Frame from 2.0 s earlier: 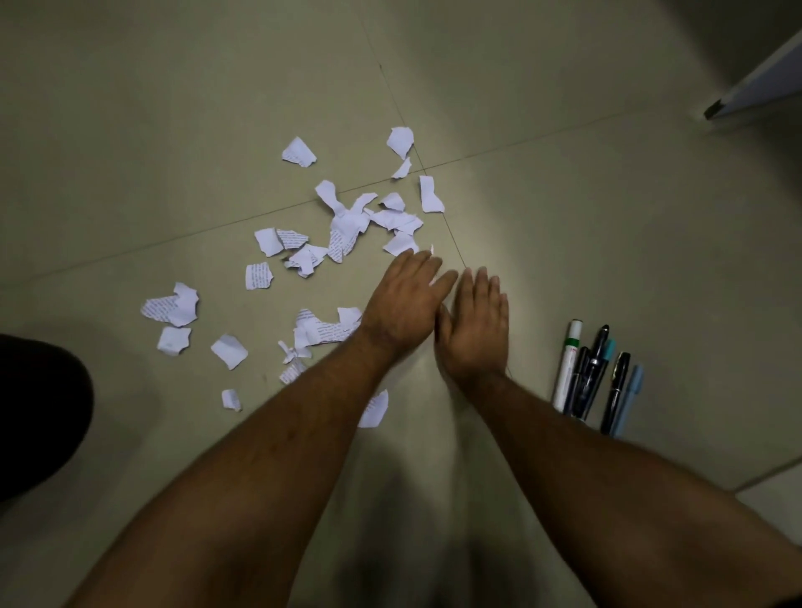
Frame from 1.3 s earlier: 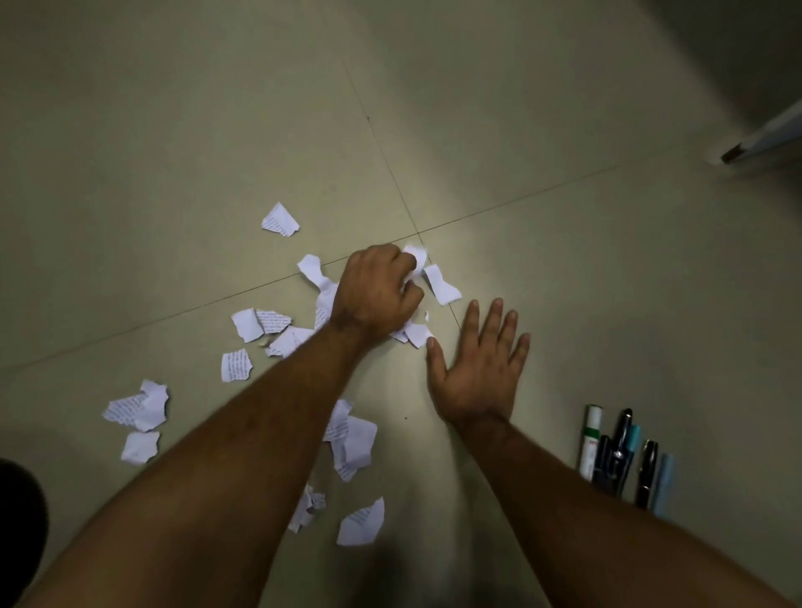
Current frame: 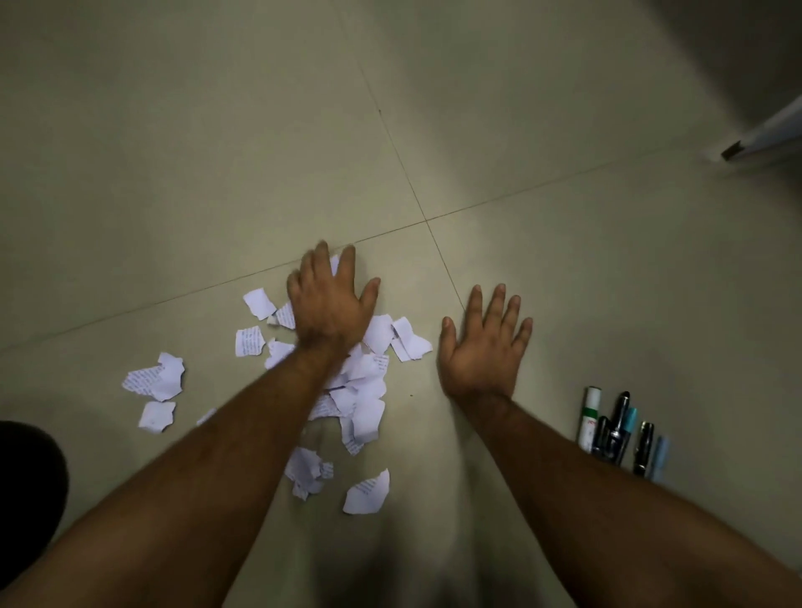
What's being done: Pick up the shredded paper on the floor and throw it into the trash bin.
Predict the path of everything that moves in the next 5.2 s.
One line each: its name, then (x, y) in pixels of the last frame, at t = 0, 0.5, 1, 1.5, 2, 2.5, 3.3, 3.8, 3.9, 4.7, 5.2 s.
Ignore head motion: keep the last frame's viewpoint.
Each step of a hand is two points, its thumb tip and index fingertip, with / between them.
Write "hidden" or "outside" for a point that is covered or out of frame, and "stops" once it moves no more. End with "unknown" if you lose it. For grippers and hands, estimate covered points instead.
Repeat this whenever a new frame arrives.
torn white paper scraps: (345, 364) (338, 405) (340, 412) (334, 413) (335, 420) (328, 424) (323, 435) (65, 473) outside outside outside
left hand: (372, 285)/(345, 259) (285, 325)/(256, 297) (313, 364)/(299, 326) (289, 408)/(265, 373) (281, 435)/(249, 411) (305, 461)/(270, 397) (313, 476)/(313, 469) outside outside outside (37, 400)/(50, 362)
right hand: (451, 322)/(483, 291) (415, 364)/(425, 332) (382, 376)/(411, 336) (379, 376)/(411, 336) (365, 396)/(393, 345) (343, 447)/(368, 371) (357, 450)/(352, 439) (60, 495)/(73, 520) outside outside (64, 340)/(89, 327)

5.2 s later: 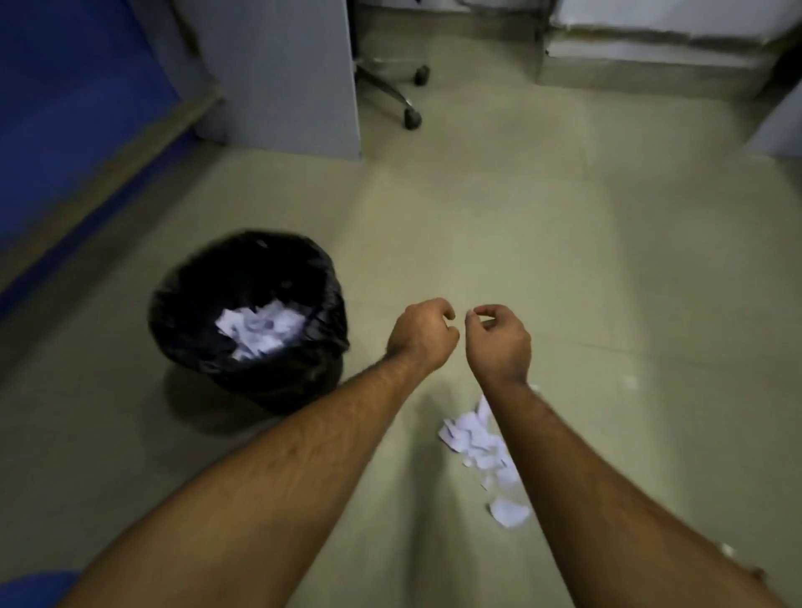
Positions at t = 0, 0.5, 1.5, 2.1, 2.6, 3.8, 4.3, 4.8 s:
torn white paper scraps: (480, 441) (512, 458) (507, 470) (494, 447) (364, 288) (267, 329) (267, 329) (506, 510)
left hand: (450, 330)/(452, 319) (520, 491)/(490, 406) (505, 480)/(497, 467) (461, 437)/(467, 432) (335, 276)/(340, 278) (456, 347)/(465, 347) (485, 436)/(488, 392) (491, 497)/(493, 447)
right hand: (476, 313)/(477, 313) (501, 407)/(529, 379) (513, 489)/(502, 469) (502, 439)/(503, 451) (365, 275)/(371, 288) (469, 351)/(471, 343) (499, 441)/(515, 395) (510, 502)/(513, 457)

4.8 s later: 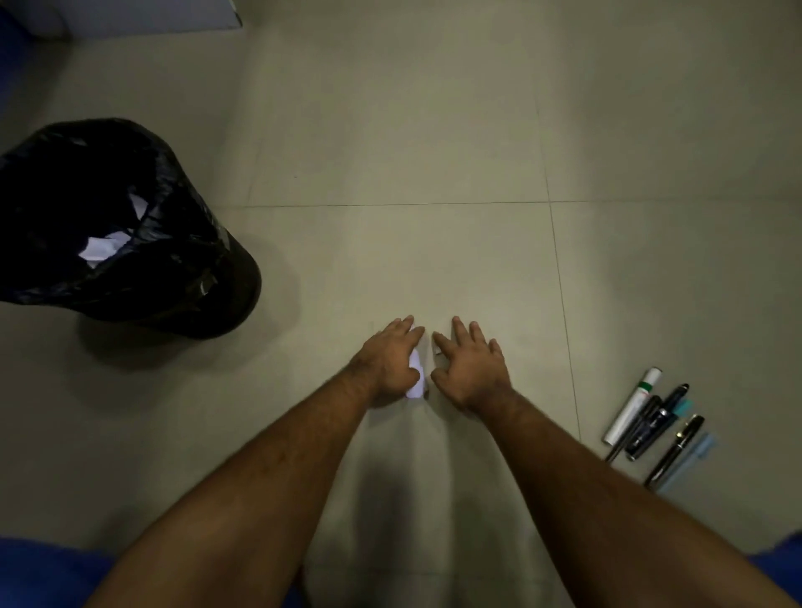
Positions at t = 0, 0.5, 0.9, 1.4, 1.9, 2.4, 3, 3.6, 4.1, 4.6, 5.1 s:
torn white paper scraps: (416, 376) (430, 383) (424, 380) (428, 384) (397, 342) (127, 166) outside stops
black lined trash bin: (123, 229) (123, 229) (123, 229) (123, 229) (123, 229) (123, 229) (123, 229) (123, 229) (54, 248) outside outside
left hand: (415, 369)/(417, 323) (420, 385)/(422, 378) (415, 387)/(417, 356) (435, 373)/(420, 379) (386, 349)/(385, 344) (66, 130)/(57, 154) (45, 213)/(48, 224) (56, 237)/(49, 247) (20, 288)/(15, 307) outside outside
right hand: (433, 370)/(438, 327) (458, 385)/(454, 368) (457, 386)/(446, 380) (441, 380)/(438, 379) (414, 342)/(412, 333) (69, 160)/(58, 146) (81, 197)/(96, 206) (87, 211)/(99, 209) (60, 230)/(75, 202) outside outside

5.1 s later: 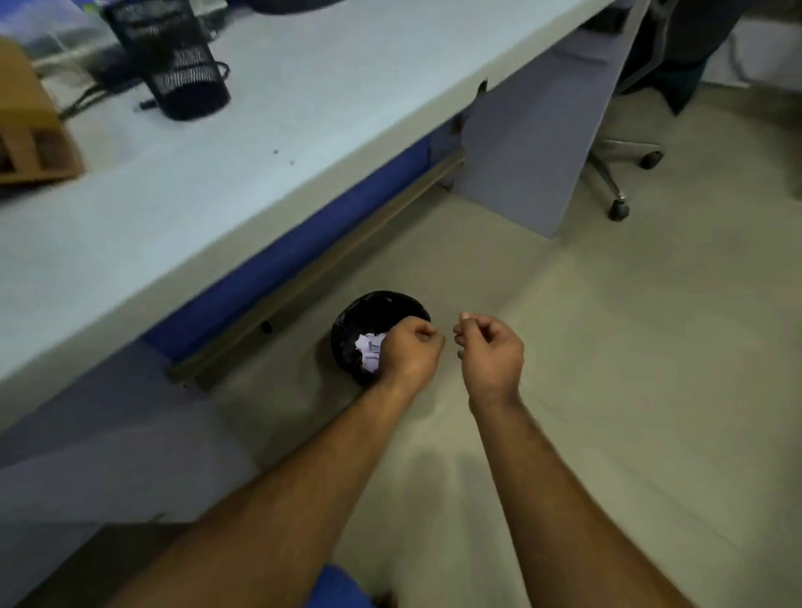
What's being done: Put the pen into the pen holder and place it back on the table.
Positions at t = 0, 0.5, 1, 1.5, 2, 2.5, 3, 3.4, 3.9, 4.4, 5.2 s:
black mesh pen holder: (173, 60) (173, 60) (173, 60) (173, 60) (181, 36) (357, 60) outside outside outside outside outside
left hand: (440, 338)/(438, 337) (225, 4)/(228, 20) (203, 107)/(163, 131) (214, 138)/(173, 143) (224, 148)/(176, 144) (270, 192)/(267, 217) outside outside outside outside outside
right hand: (464, 315)/(456, 328) outside (179, 44)/(236, 42) (136, 62)/(231, 44) (124, 29)/(202, 11) (279, 45)/(396, 27) outside outside outside outside outside

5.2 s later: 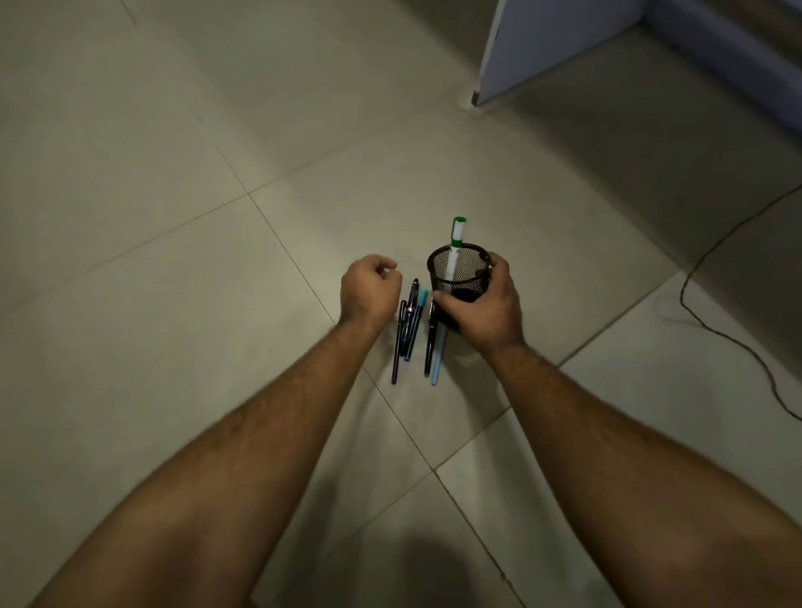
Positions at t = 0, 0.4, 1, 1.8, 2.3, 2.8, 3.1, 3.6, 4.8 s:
black mesh pen holder: (459, 281) (457, 281) (467, 279) (464, 281) (464, 273) (466, 275) (467, 274) (466, 265) (476, 260)
slim black pen: (399, 341) (398, 339) (412, 266) (436, 232) (443, 263) (488, 241) stops
black pen with silver trim: (409, 317) (409, 317) (409, 317) (409, 317) (409, 317) (410, 315) (405, 293) (441, 233) (482, 244)
dark pen with teal cap: (415, 325) (415, 325) (415, 325) (415, 325) (415, 325) (415, 325) (415, 325) (415, 325) (431, 223)
left hand: (391, 275)/(395, 266) (405, 319)/(394, 321) (415, 249)/(405, 239) (432, 221)/(416, 206) (447, 260)/(443, 249) (420, 305)/(404, 302) (418, 275)/(405, 279) (447, 234)/(438, 227) (427, 221)/(421, 223)
right hand: (434, 292)/(479, 255) (432, 293)/(478, 259) (443, 287)/(488, 256) (439, 293)/(484, 259) (438, 285)/(480, 253) (442, 286)/(488, 256) (444, 285)/(487, 254) (439, 279)/(479, 245) (456, 277)/(501, 245)

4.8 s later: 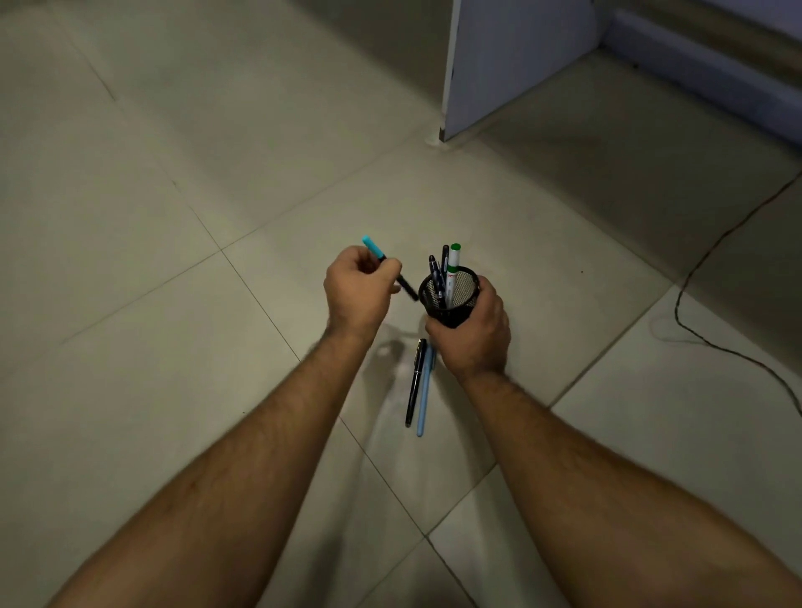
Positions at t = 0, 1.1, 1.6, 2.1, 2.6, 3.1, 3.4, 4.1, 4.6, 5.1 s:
black mesh pen holder: (449, 298) (463, 308) (456, 308) (469, 308) (460, 312) (452, 305) (436, 293) hidden hidden hidden
dark pen with teal cap: (390, 268) (433, 308) stops
black pen with gold trim: (415, 382) (406, 354) (421, 286) (440, 297) stops
light blue pen: (425, 390) (425, 390) (425, 390) (425, 390) (391, 309) (423, 305) (412, 298) stops
left hand: (388, 265)/(382, 268) (415, 353)/(400, 348) (420, 280)/(410, 277) (437, 350)/(422, 348) (391, 306)/(385, 305) (430, 316)/(429, 306) (375, 294)/(383, 275) unknown
right hand: (428, 319)/(473, 280) (439, 327)/(481, 291) (433, 325)/(477, 293) (445, 325)/(491, 292) (437, 330)/(479, 298) (426, 322)/(466, 291) (406, 313)/(452, 275) unknown

